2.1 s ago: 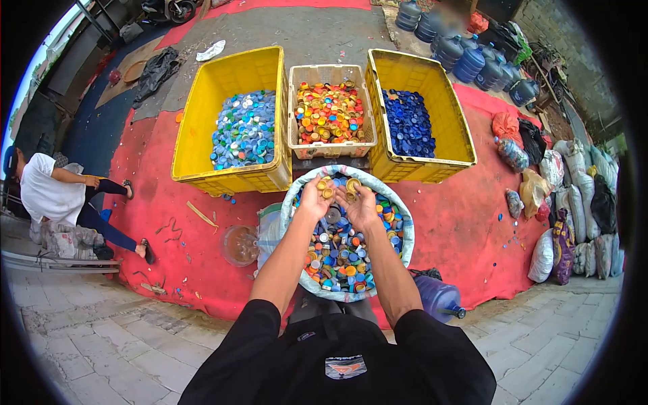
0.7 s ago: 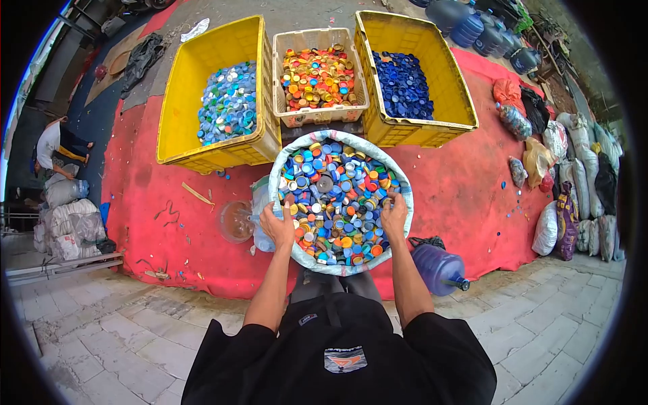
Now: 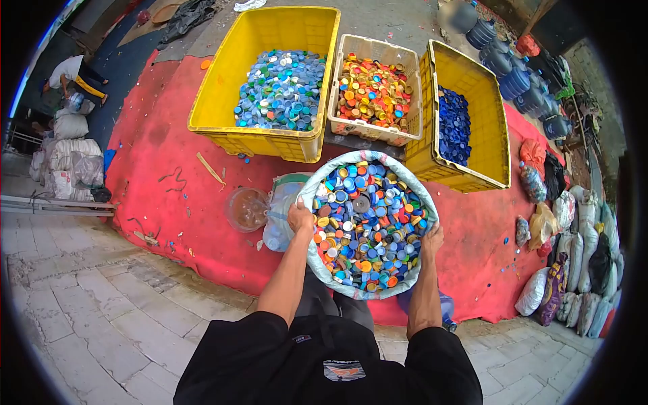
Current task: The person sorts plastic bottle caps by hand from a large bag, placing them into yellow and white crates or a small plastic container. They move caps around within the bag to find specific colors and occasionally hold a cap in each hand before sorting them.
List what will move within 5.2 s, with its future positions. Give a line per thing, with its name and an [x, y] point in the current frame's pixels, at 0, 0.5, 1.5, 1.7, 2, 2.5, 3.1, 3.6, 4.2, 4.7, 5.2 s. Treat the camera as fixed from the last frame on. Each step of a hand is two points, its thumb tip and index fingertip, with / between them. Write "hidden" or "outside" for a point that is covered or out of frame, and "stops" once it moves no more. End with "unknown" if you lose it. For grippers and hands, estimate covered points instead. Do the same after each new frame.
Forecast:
woven sack of mixed bottle caps: [367, 225] [355, 232] [356, 226] [363, 217] [362, 222] [378, 223] [374, 232] [379, 234] [367, 228] [366, 225] [338, 229]
left hand: [301, 196]/[301, 202] [274, 197]/[285, 202] [348, 155]/[337, 155] [366, 153]/[358, 151] [370, 155]/[362, 156] [408, 175]/[413, 168] [433, 241]/[428, 236] [428, 271]/[429, 262] [425, 273]/[432, 264] [319, 241]/[292, 238] [284, 231]/[288, 231]
right hand: [434, 222]/[433, 228] [437, 234]/[425, 234] [383, 160]/[386, 165] [400, 160]/[406, 162] [409, 178]/[411, 182] [441, 219]/[445, 220] [427, 247]/[421, 248] [402, 289]/[400, 293] [391, 282]/[385, 279] [392, 236]/[394, 227] [289, 226]/[286, 222]

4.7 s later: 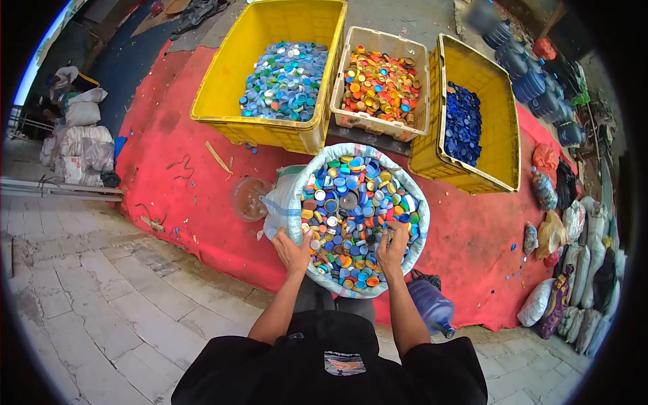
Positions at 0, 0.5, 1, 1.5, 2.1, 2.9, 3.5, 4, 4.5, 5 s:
woven sack of mixed bottle caps: [359, 220] [333, 222] [329, 218] [338, 213] [338, 211] [352, 223] [353, 222] [352, 218] [362, 223] [364, 222]
left hand: [311, 234]/[285, 229] [279, 221]/[283, 222] [275, 218]/[272, 224] [312, 165]/[304, 158] [316, 159]/[301, 154] [300, 251]/[282, 254] [286, 242]/[295, 239] [281, 237]/[290, 241] [285, 190]/[275, 194] [294, 163]/[295, 168]
right hand: [387, 233]/[389, 224] [283, 217]/[280, 212] [267, 208]/[266, 196] [325, 157]/[324, 151] [325, 146]/[328, 139] [344, 284]/[339, 288] [342, 283]/[342, 279] [342, 284]/[340, 277] [414, 269]/[420, 271] [448, 240]/[438, 239]

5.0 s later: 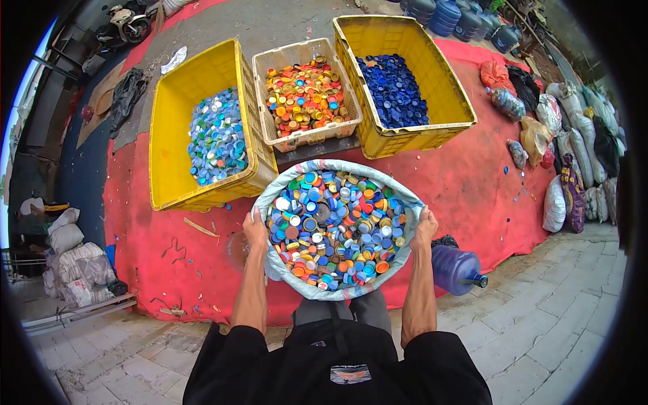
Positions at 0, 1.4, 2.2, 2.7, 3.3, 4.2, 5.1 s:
woven sack of mixed bottle caps: [339, 230] [350, 217] [349, 215] [343, 211] [341, 214] [327, 222] [330, 223]
left hand: [254, 208]/[259, 211] [388, 159]/[381, 158] [416, 230]/[416, 222] [426, 225]/[425, 215] [279, 218]/[270, 224] [254, 231]/[258, 227] [288, 207]/[265, 207]
right hand: [427, 206]/[417, 210] [405, 170]/[400, 180] [406, 240]/[415, 238] [414, 234]/[409, 235] [408, 192]/[411, 195] [403, 209]/[396, 210] [347, 178]/[365, 170]

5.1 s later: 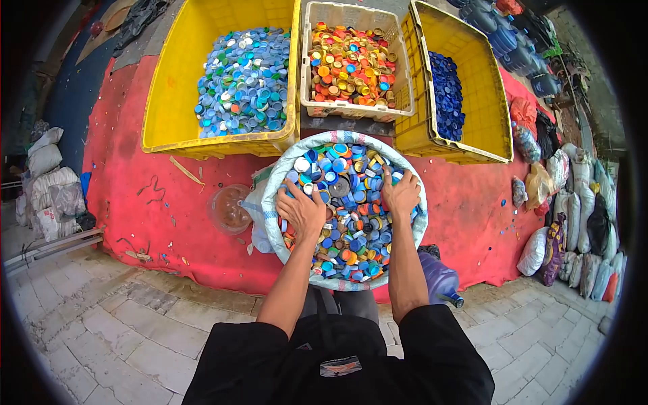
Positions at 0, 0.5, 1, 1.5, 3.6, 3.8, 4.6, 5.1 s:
large red lid: hidden hidden hidden hidden hidden [350, 231] [378, 257] [389, 259]
left hand: [314, 188]/[287, 180] [333, 204]/[311, 193] [311, 225]/[285, 218] [313, 225]/[291, 224] unknown
right hand: [388, 174]/[407, 172] [357, 195]/[373, 189] [377, 232]/[397, 223] [393, 226]/[404, 229] unknown

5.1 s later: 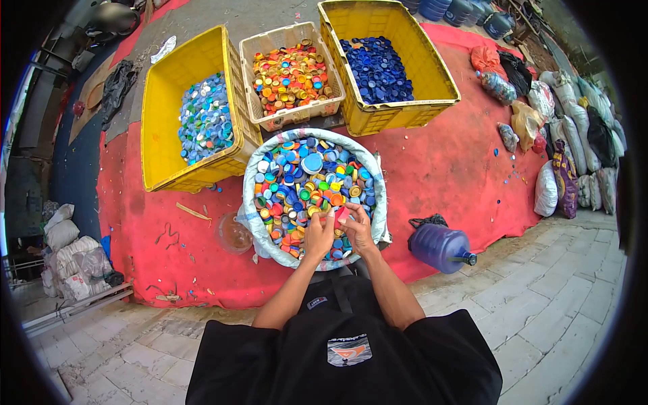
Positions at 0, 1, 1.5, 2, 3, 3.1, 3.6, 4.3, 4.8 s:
large red lid: [342, 217] hidden hidden hidden hidden hidden [316, 217] [304, 225] [262, 222]
small white jar with navy lid: hidden [276, 190] [265, 210] [270, 214] [321, 199] [318, 197] [236, 244] [226, 287] [192, 262]
large blue lid with pale top: [313, 163] hidden hidden [265, 216] [270, 204] [264, 205] [234, 263] [245, 298] [211, 262]
left hand: [331, 212]/[324, 216] [279, 186]/[274, 182] [255, 213]/[257, 197] [277, 215]/[270, 206] [280, 199]/[266, 197] [269, 200]/[266, 200] [216, 254]/[230, 249] [233, 285]/[240, 282] [201, 268]/[214, 268]
right hand: [344, 221]/[346, 206] [338, 207]/[341, 200] [306, 178]/[312, 173] [296, 180]/[309, 170] [316, 213]/[328, 186] [316, 207]/[325, 189] [249, 229]/[241, 231] [225, 266]/[231, 265] [210, 236]/[230, 235]

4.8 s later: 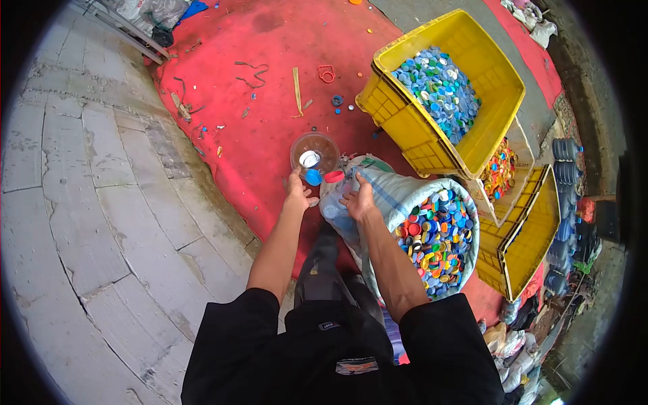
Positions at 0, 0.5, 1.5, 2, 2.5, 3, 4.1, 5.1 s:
large red lid: [334, 176] [306, 160] stops
small white jar with navy lid: [309, 159] [345, 170] hidden hidden hidden hidden hidden hidden
large blue lid with pale top: [313, 177] [355, 189] hidden hidden hidden hidden hidden hidden
translucent grey lid: hidden hidden hidden hidden [447, 234] [437, 244] [424, 267] [418, 284]
large turquoise lid: hidden hidden hidden hidden hidden hidden [462, 280] [422, 267]
left hand: [299, 168]/[298, 177] [361, 222]/[358, 222] [451, 242]/[447, 235] [452, 236]/[452, 228] [448, 232]/[442, 226] [434, 244]/[431, 239] [425, 260]/[428, 258] [440, 276]/[436, 268]
right hand: [360, 173]/[357, 185] [378, 282]/[375, 271] [423, 312]/[421, 307] [429, 310]/[427, 305] [430, 304]/[429, 299] [432, 298]/[434, 294] [450, 288]/[452, 286] [440, 279]/[438, 273]

